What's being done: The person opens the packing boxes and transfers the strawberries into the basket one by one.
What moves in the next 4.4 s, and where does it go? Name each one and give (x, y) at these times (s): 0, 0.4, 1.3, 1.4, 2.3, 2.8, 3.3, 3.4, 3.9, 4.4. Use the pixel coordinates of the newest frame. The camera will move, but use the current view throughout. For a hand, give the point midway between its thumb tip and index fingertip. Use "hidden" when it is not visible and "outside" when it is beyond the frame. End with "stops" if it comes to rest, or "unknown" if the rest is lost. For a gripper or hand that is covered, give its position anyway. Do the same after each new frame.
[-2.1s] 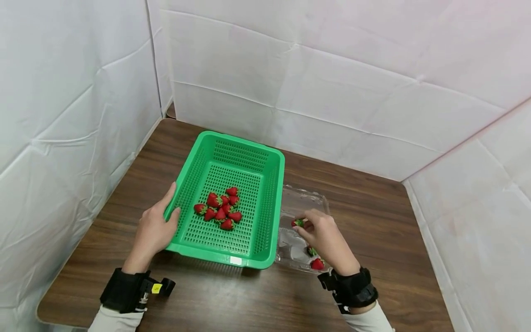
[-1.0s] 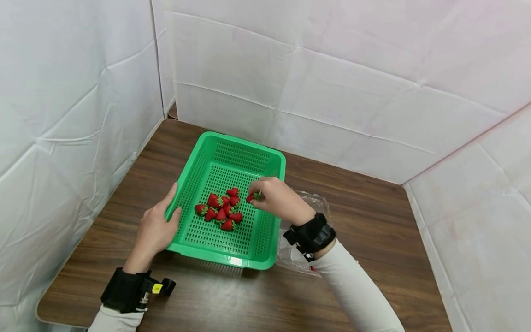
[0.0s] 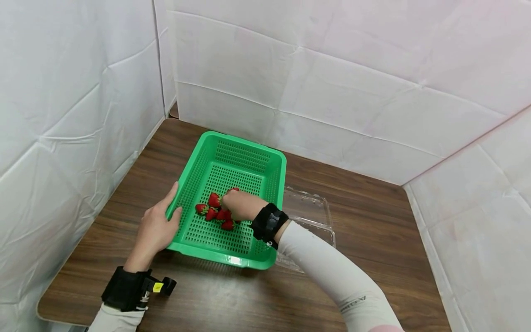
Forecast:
right hand: (237, 208) (239, 205) (260, 197) (273, 200) (307, 224) (310, 238) (309, 245) (308, 245) (307, 249) (302, 243)

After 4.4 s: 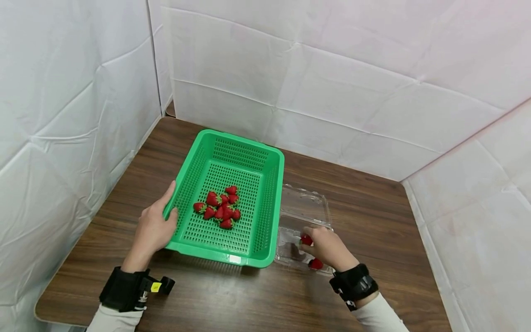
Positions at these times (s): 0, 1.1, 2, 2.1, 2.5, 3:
red strawberry with green leaves: (306, 240) (283, 216) (251, 186) (247, 186) (233, 198) hidden
right hand: (301, 241) (280, 218) (248, 191) (246, 191) (238, 198) unknown

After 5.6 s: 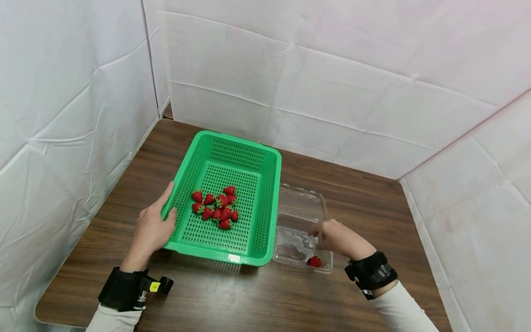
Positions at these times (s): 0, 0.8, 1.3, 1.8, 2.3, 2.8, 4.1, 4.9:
red strawberry with green leaves: (314, 261) (313, 261) (312, 260) (308, 254) (305, 229) (299, 218) (235, 190) (213, 194)
clear plastic clamshell box: (301, 228) (301, 228) (301, 228) (302, 224) (300, 218) (303, 214) stops
right hand: (311, 239) (313, 259) (313, 259) (308, 254) (305, 231) (298, 218) (237, 193) (217, 198)

